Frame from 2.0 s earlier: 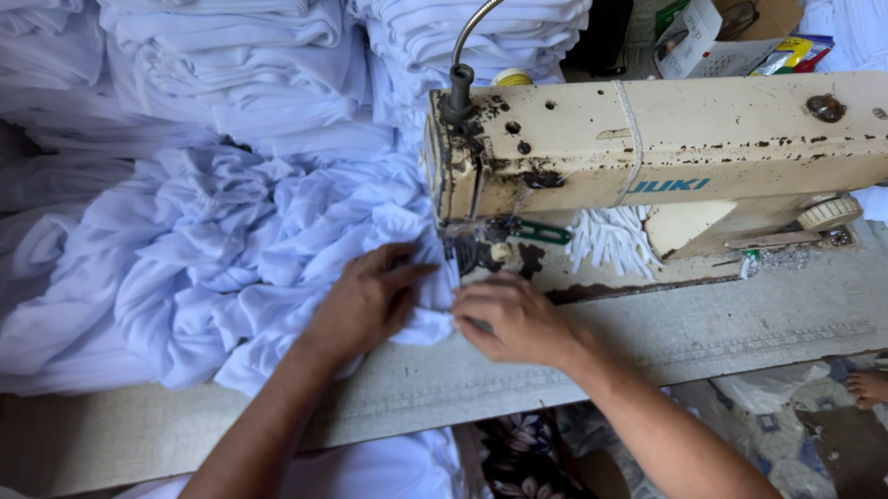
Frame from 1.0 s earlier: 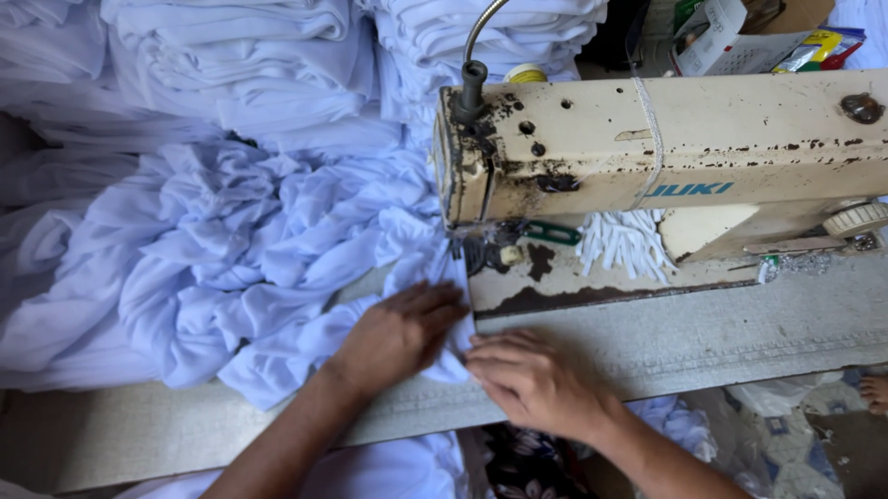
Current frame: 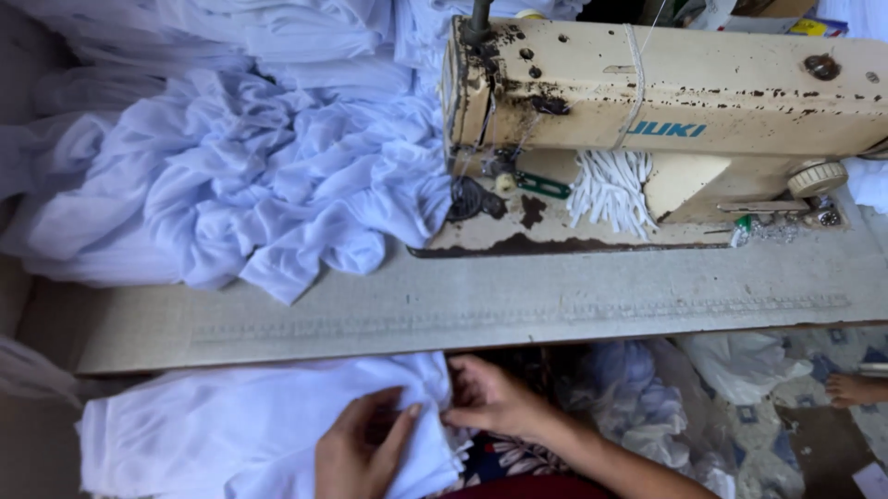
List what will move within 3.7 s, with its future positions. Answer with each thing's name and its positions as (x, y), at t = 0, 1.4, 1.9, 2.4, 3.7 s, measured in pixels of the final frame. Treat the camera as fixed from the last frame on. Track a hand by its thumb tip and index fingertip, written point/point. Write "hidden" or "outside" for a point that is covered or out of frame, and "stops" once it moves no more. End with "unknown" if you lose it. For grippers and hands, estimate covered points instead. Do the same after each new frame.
white fabric garment: (388, 423) (433, 428) (426, 423) (479, 434) (477, 298)
left hand: (418, 416)/(401, 394) (484, 472)/(478, 465) (484, 463)/(529, 404) (441, 425)/(466, 379) (436, 195)/(441, 185)

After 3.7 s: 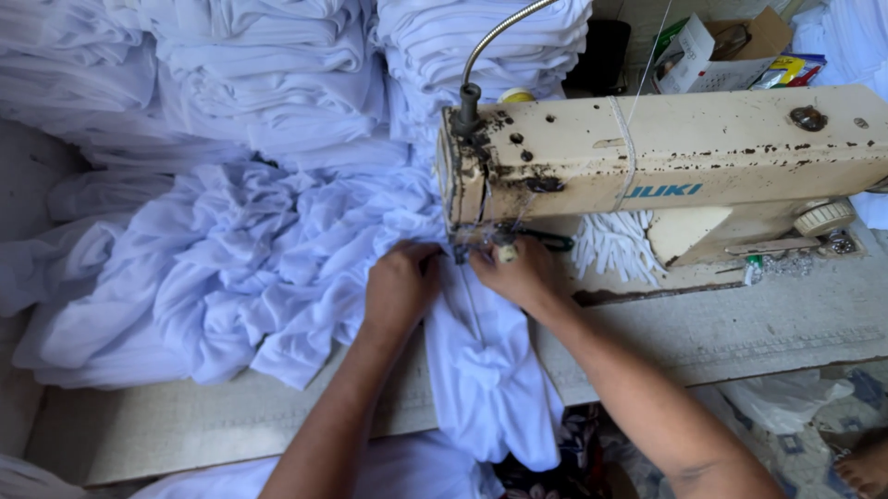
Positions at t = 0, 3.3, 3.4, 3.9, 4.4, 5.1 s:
pink and purple banknotes: hidden hidden hidden hidden outside (627, 316)
left hand: (436, 261)/(440, 249) (433, 270)/(433, 262) (434, 270)/(434, 261) (437, 273)/(436, 261) (435, 272)/(437, 264) (609, 305)/(614, 265)

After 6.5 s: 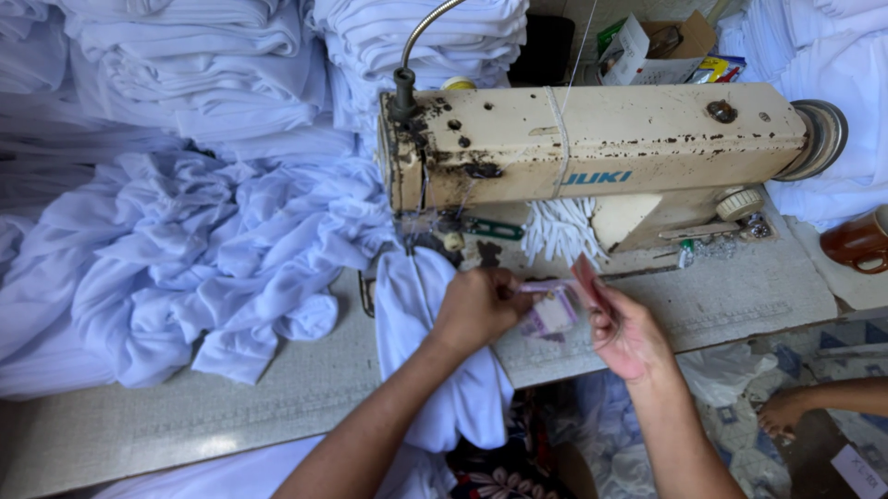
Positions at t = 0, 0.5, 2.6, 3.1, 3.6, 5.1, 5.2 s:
pink and purple banknotes: (563, 302) (563, 301) (695, 20) hidden hidden hidden hidden
thin white fabric strip: hidden hidden hidden hidden hidden (562, 261) (513, 313)
left hand: (534, 300)/(523, 291) (541, 295)/(538, 270) (561, 319)/(573, 310) unknown
right hand: (597, 280)/(593, 289) (579, 289)/(575, 286) (683, 25)/(682, 21) (667, 98)/(664, 77) (692, 68)/(696, 61) (563, 264)/(563, 261) (523, 317)/(518, 311)

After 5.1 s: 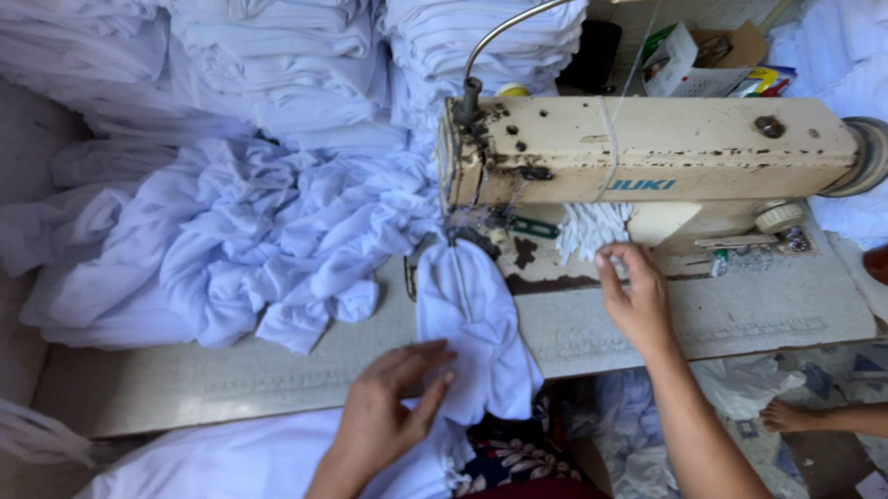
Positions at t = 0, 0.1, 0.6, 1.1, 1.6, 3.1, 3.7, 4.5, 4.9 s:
thin white fabric strip: (602, 256) (553, 302) (459, 392) (409, 363) (421, 333) (460, 279) (465, 283) (461, 276) (466, 276)
left hand: (449, 379)/(452, 358) (466, 383)/(474, 352) (388, 425)/(407, 414) (306, 389)/(292, 380) (289, 355)/(295, 340) (452, 258)/(454, 253) (447, 261)/(441, 247) (433, 257)/(447, 248) (439, 253)/(445, 248)
right hand: (604, 260)/(602, 257) (562, 307)/(557, 301) (509, 372)/(506, 369) (536, 346)/(535, 336) (563, 321)/(556, 316) (468, 258)/(467, 254) (465, 264)/(472, 256) (477, 246)/(458, 243) (486, 251)/(474, 247)

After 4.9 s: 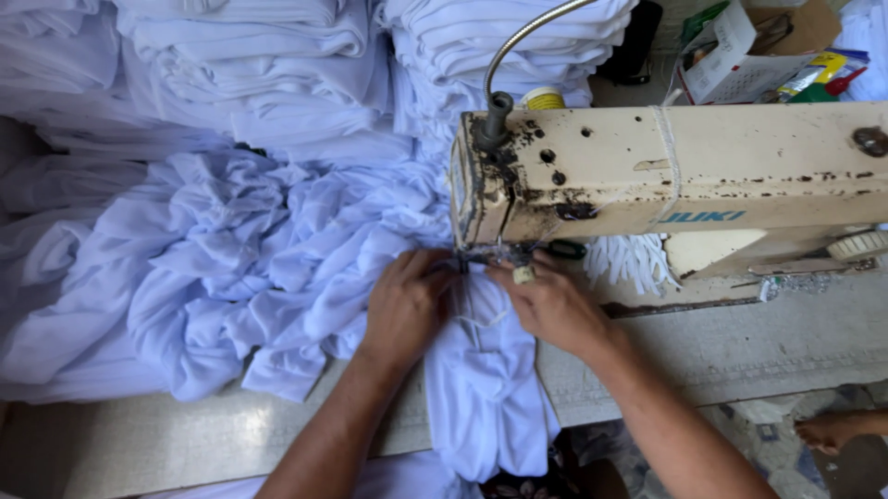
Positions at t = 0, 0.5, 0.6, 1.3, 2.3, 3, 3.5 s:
white fabric garment: (488, 377) (498, 379) (495, 379) (420, 363) (417, 365) (380, 357) (390, 362)
green thread snips: (561, 249) (561, 249) (561, 249) (539, 258) (576, 285) stops
left hand: (449, 285)/(456, 277) (516, 311)/(482, 259) (513, 310)/(483, 261) (459, 298)/(459, 279) (447, 355)/(433, 348) (458, 347)/(452, 317) (478, 471)/(487, 436)
right hand: (503, 285)/(489, 280) (766, 297)/(760, 282) (782, 286)/(773, 277) (545, 248)/(554, 264) (481, 380)/(491, 300) (439, 449)/(465, 447) (497, 394)/(494, 394)

